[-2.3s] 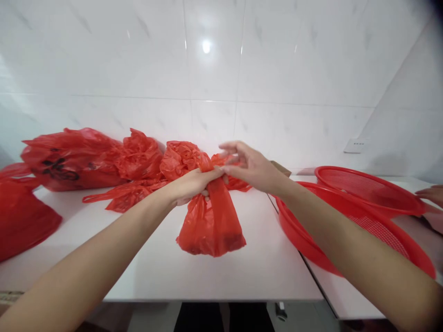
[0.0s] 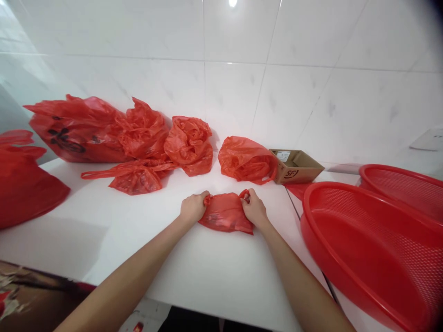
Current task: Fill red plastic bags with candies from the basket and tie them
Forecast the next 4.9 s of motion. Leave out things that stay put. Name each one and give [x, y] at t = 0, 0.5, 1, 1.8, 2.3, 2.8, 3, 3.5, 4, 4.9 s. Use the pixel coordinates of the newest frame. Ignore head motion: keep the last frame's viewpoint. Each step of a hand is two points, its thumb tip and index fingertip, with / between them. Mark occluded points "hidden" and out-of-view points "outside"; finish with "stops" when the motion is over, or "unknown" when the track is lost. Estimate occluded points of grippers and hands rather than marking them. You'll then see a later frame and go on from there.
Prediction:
red plastic bag with candies: [226, 213] [226, 216] [226, 218] [225, 217] [232, 220] [226, 217] [219, 214] [229, 215] [135, 206] [144, 187]
left hand: [202, 202]/[208, 200] [203, 206]/[210, 203] [202, 208]/[207, 207] [208, 197]/[210, 196] [227, 204]/[232, 206] [211, 185]/[213, 195] [195, 186]/[195, 198] [234, 200]/[233, 193] [151, 196]/[153, 193] [149, 175]/[152, 170]
right hand: [243, 201]/[246, 201] [243, 204]/[243, 203] [244, 206]/[242, 204] [243, 205]/[243, 203] [242, 206]/[241, 206] [246, 197]/[251, 204] [248, 194]/[255, 205] [252, 193]/[254, 202] [248, 195]/[248, 198] [245, 197]/[246, 200]

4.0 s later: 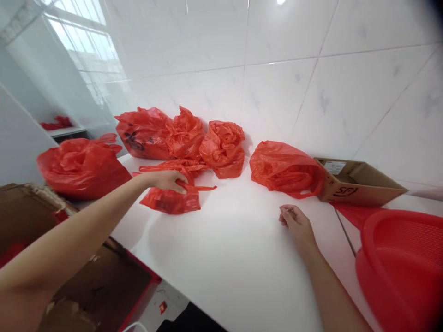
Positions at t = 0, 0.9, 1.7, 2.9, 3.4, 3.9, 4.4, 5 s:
red plastic bag with candies: [172, 198] [181, 183] [179, 179] [171, 177] stops
red plastic bag with handles: hidden hidden hidden hidden [272, 223] [262, 215] [263, 206] [242, 204]
red bag holding spare bags: [285, 170] [285, 170] [285, 170] [273, 170] stops
left hand: [185, 192]/[187, 189] [186, 172]/[188, 168] [184, 166]/[188, 161] [266, 199]/[269, 181] [269, 206]/[271, 201] [233, 204]/[235, 192] [222, 189]/[218, 177] [236, 215]/[228, 220]
right hand: [281, 207]/[281, 210] [277, 209]/[277, 212] [277, 209]/[276, 213] [296, 193]/[291, 192] [286, 224]/[286, 215] [326, 233]/[313, 236] [334, 225]/[320, 225] [262, 232]/[259, 207]

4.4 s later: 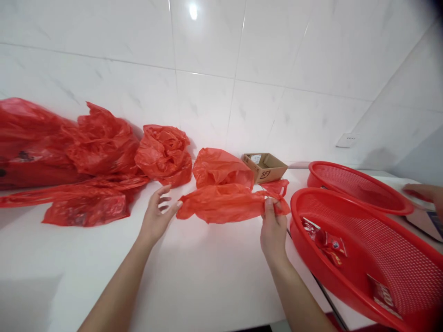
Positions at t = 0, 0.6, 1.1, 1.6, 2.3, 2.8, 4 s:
red plastic bag with handles: [223, 204] [203, 210] [202, 239] [212, 225] [227, 245] [225, 252] [235, 225]
red and white candy packets: [325, 238] [325, 238] [325, 238] [325, 238] [325, 238] [325, 238] [280, 181]
left hand: [180, 202]/[170, 189] [200, 222]/[192, 231] [204, 227]/[205, 234] [177, 202]/[168, 195] [217, 233]/[216, 227] [196, 238]/[204, 233] [213, 226]/[214, 212]
right hand: [269, 200]/[262, 204] [225, 227]/[218, 207] [214, 221]/[203, 221] [235, 237]/[227, 219] [235, 274]/[229, 226] [251, 268]/[249, 223] [271, 191]/[267, 181]

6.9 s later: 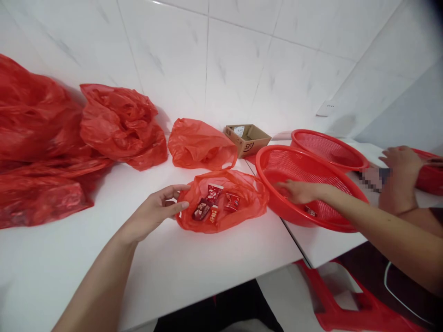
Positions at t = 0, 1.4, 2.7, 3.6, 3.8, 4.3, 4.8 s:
red plastic bag with handles: [221, 202] [220, 202] [217, 201] [202, 206] [171, 209] [197, 210] [206, 261]
dark red candy packet: [310, 211] [299, 188] [219, 203] hidden hidden hidden hidden
left hand: [189, 201]/[190, 187] [182, 198]/[187, 180] [186, 192]/[184, 175] [183, 128]/[169, 86] [127, 135]/[115, 88] [49, 105]/[64, 144] [283, 179]/[261, 162]
right hand: [284, 202]/[274, 193] [295, 178]/[295, 177] [295, 226]/[283, 217] [258, 138]/[249, 114] [225, 194]/[219, 175] [264, 95]/[275, 91] unknown

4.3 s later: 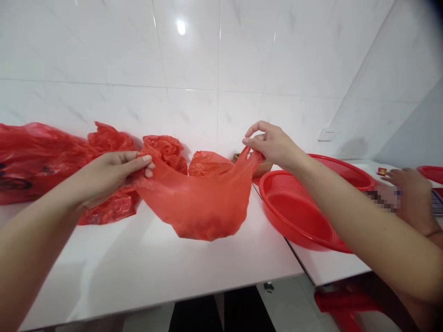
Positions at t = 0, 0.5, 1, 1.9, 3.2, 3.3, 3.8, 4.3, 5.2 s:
red plastic bag with handles: [204, 205] [200, 215] [202, 212] [217, 220] [210, 205] [211, 205] [210, 204] [210, 204] [163, 224]
left hand: [154, 158]/[152, 171] [239, 184]/[238, 179] [214, 162]/[216, 177] [207, 191]/[219, 184] [194, 196]/[195, 198] [194, 197]/[196, 198] [187, 200]/[188, 202] [181, 195]/[179, 194] [161, 217]/[159, 220]
right hand: [239, 145]/[246, 143] [195, 152]/[203, 148] [224, 170]/[226, 164] [215, 191]/[208, 192] [222, 193]/[223, 194] [222, 193]/[223, 194] [227, 191]/[227, 196] [228, 190]/[230, 197] [231, 187]/[233, 188]

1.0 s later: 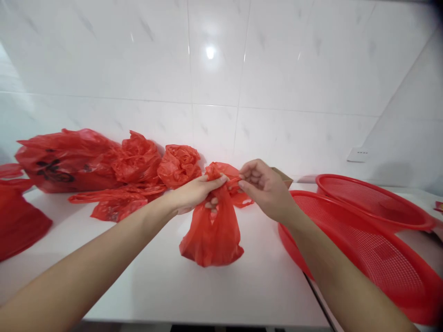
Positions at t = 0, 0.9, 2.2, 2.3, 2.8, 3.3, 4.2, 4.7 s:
red plastic bag with handles: [213, 231] [226, 241] [221, 220] [221, 220] [220, 219] [220, 218] [169, 235] [123, 217]
left hand: [230, 176]/[230, 192] [219, 204]/[233, 199] [205, 207]/[206, 208] [206, 208]/[207, 208] [198, 210]/[199, 212] [193, 204]/[191, 203] [172, 224]/[169, 227] [115, 209]/[122, 202]
right hand: [240, 186]/[242, 180] [227, 206]/[220, 205] [234, 207]/[235, 208] [234, 207]/[235, 208] [239, 206]/[239, 211] [240, 205]/[242, 213] [244, 202]/[246, 203] [242, 204]/[245, 204]

